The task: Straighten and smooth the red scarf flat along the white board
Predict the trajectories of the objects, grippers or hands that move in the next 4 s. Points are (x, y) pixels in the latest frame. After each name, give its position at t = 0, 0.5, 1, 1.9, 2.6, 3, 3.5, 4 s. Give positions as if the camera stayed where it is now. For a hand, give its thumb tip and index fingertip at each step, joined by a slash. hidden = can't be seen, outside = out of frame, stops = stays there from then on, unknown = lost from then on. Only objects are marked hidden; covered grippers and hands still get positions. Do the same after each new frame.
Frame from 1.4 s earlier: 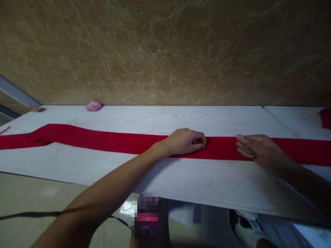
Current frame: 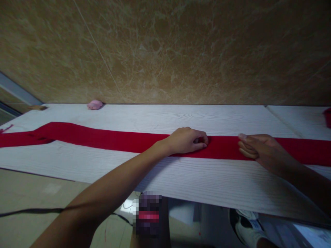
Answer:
right hand: (237, 135)/(253, 151) (237, 135)/(252, 152) (237, 135)/(253, 153) (234, 135)/(250, 151) (229, 134)/(247, 153) (235, 133)/(254, 151) (237, 134)/(255, 150) (244, 131)/(262, 148)

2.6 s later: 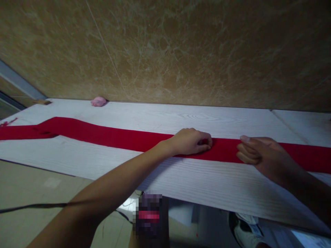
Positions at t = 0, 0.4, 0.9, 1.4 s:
right hand: (236, 137)/(253, 157) (242, 136)/(260, 155) (244, 137)/(261, 154) (251, 135)/(269, 153)

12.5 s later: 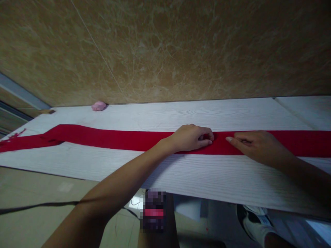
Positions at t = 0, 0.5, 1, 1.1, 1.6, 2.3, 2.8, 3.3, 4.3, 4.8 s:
right hand: (226, 140)/(242, 151) (224, 139)/(242, 151) (232, 130)/(250, 144) (236, 129)/(251, 145) (227, 137)/(242, 150) (238, 123)/(256, 138) (231, 131)/(248, 141) stops

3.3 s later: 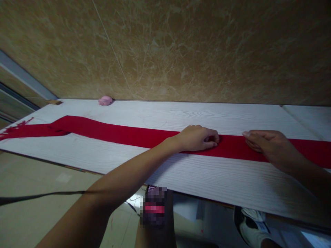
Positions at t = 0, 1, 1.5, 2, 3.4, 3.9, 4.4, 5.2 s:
left hand: (214, 145)/(215, 144) (215, 145)/(215, 144) (214, 145)/(215, 144) (214, 145)/(215, 144) (225, 154)/(232, 140) (224, 157)/(230, 140) stops

